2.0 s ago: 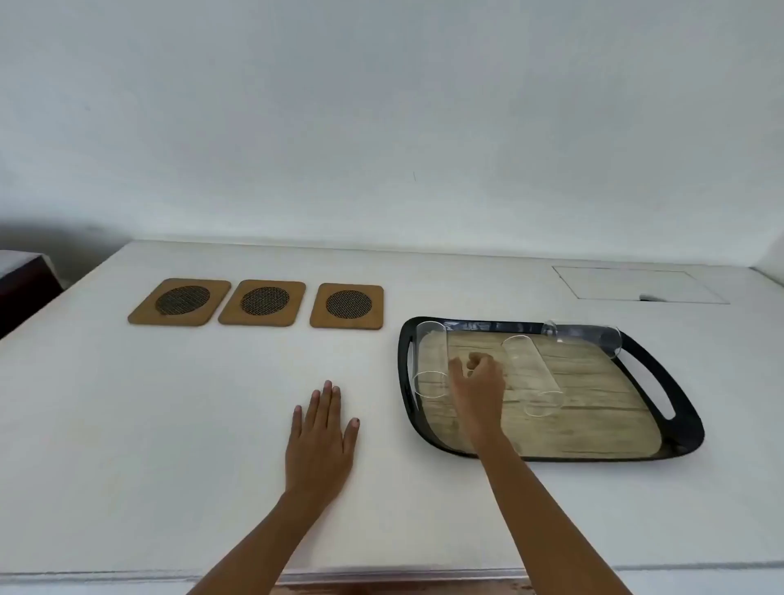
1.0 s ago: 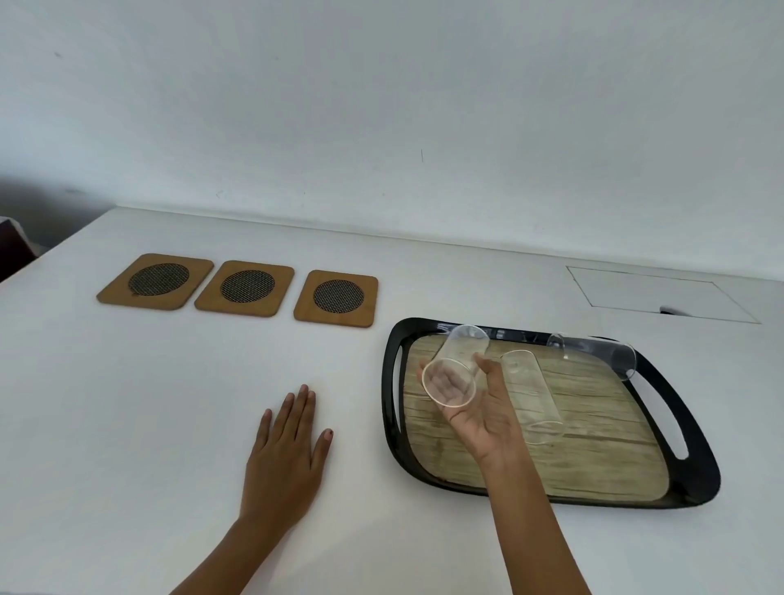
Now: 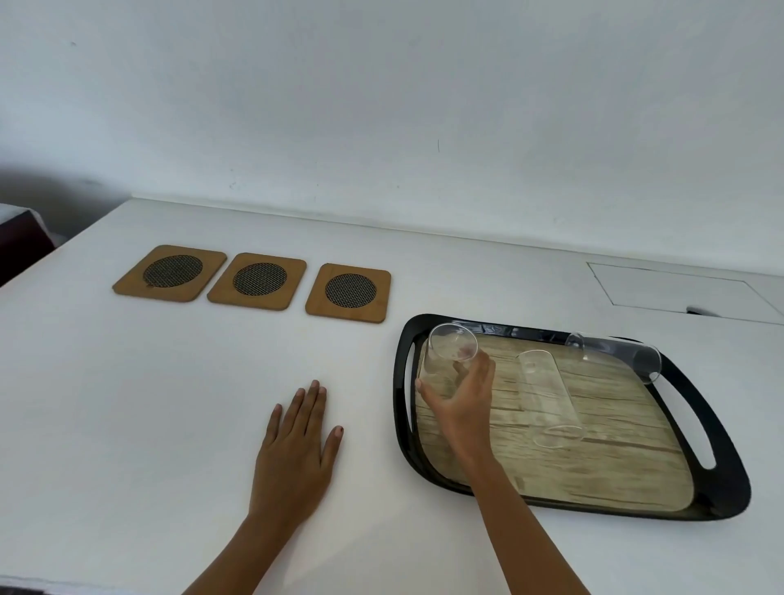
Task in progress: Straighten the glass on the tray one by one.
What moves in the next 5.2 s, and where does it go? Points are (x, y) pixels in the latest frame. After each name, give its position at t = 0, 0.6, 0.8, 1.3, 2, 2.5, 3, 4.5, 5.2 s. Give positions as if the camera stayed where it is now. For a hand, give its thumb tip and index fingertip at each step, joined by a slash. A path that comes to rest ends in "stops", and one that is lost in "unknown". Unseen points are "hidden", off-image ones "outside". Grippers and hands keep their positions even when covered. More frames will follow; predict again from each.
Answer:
clear drinking glass: (550, 397) (550, 397) (550, 392) (554, 386) (524, 375) stops
clear drinking glass: (615, 356) (615, 356) (615, 356) (615, 356) (615, 356) (615, 356) (615, 356) (629, 388) (599, 387)
right hand: (416, 380)/(457, 349) (530, 400)/(580, 378) (522, 402)/(571, 397) (547, 376)/(540, 375) (484, 391)/(535, 367) (527, 380)/(552, 369) (625, 388)/(646, 333) (581, 395)/(632, 380) (559, 398)/(604, 383)

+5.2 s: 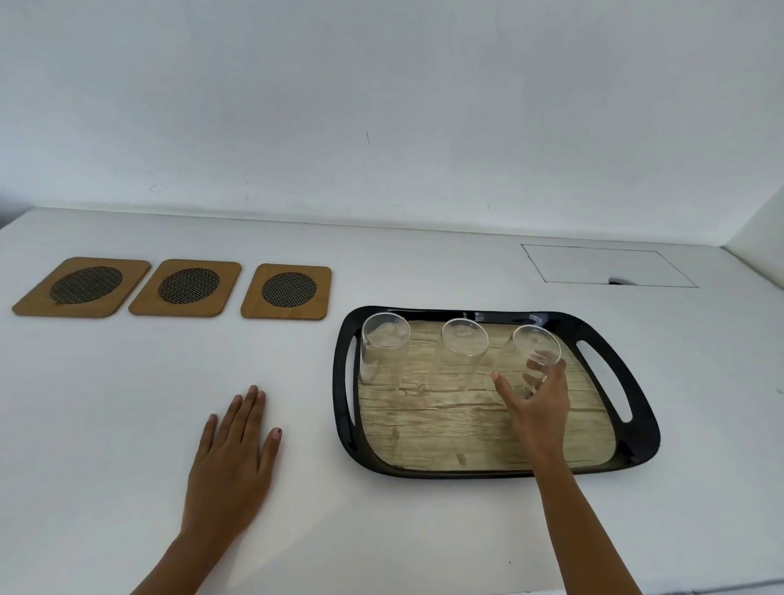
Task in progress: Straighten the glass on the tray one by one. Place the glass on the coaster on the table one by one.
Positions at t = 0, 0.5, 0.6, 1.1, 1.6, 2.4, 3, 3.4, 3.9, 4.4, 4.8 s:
clear drinking glass: (383, 348) (383, 348) (383, 348) (383, 348) (383, 348) (385, 348) (354, 279) (301, 248) (285, 257) stops
left hand: (272, 433)/(254, 394) (273, 433)/(255, 393) (273, 433)/(255, 393) (274, 433)/(255, 394) (274, 433)/(255, 394) (269, 429)/(255, 393) (255, 357)/(247, 334) (259, 360)/(245, 331) stops
right hand: (493, 374)/(532, 355) (499, 371)/(538, 353) (499, 371)/(540, 353) (497, 371)/(538, 355) (501, 382)/(536, 361) (361, 375)/(410, 334) (321, 295)/(373, 268) (274, 264)/(314, 241) (262, 275)/(297, 251) (259, 278)/(311, 243) (344, 287)/(363, 252)

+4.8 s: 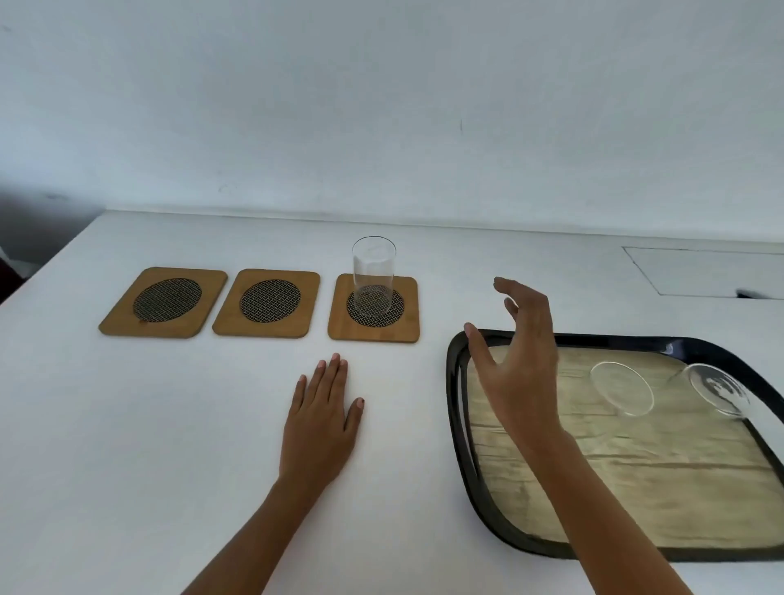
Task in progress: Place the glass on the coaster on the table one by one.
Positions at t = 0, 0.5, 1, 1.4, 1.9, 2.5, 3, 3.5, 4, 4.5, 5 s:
clear drinking glass: (605, 402) (605, 402) (598, 398) (557, 370) (376, 306) (260, 264) stops
left hand: (357, 399)/(340, 363) (361, 429)/(338, 389) (369, 465)/(341, 423) (355, 454)/(324, 409) (258, 413)/(233, 375) (256, 407)/(232, 370) (257, 405)/(232, 372) (258, 407)/(233, 373) (253, 413)/(235, 376) (339, 421)/(338, 385) (421, 439)/(412, 405)
right hand: (473, 324)/(501, 285) (579, 416)/(658, 381) (564, 419)/(641, 383) (517, 389)/(599, 348) (336, 328)/(401, 276) (235, 288)/(277, 236) (234, 288)/(276, 241) (242, 301)/(290, 255) (342, 319)/(372, 279) (587, 422)/(628, 398) (666, 434)/(761, 431)

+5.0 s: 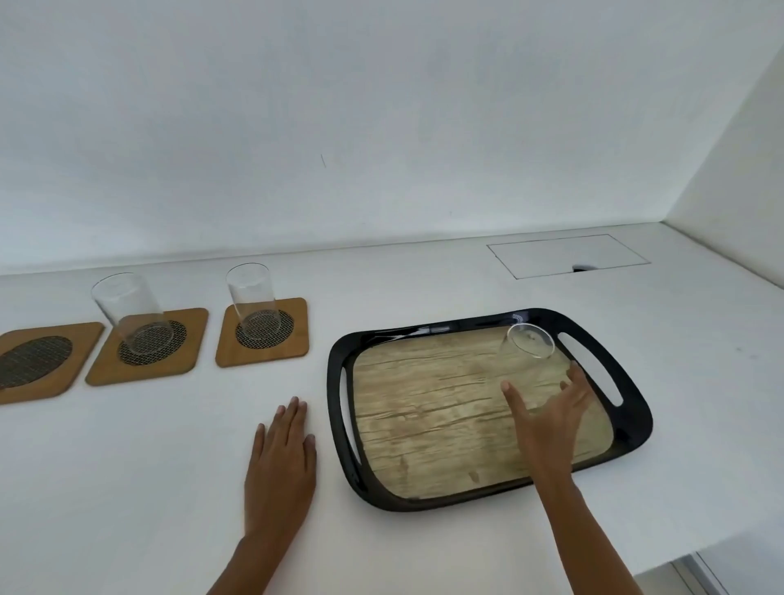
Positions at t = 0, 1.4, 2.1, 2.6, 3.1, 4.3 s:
clear drinking glass: (521, 356) (340, 355) (54, 359) outside outside outside
left hand: (307, 439)/(300, 411) (209, 480)/(200, 435) outside outside stops
right hand: (503, 385)/(567, 366) (308, 378)/(350, 344) (4, 396)/(64, 345) outside/(12, 314) outside outside/(10, 312)

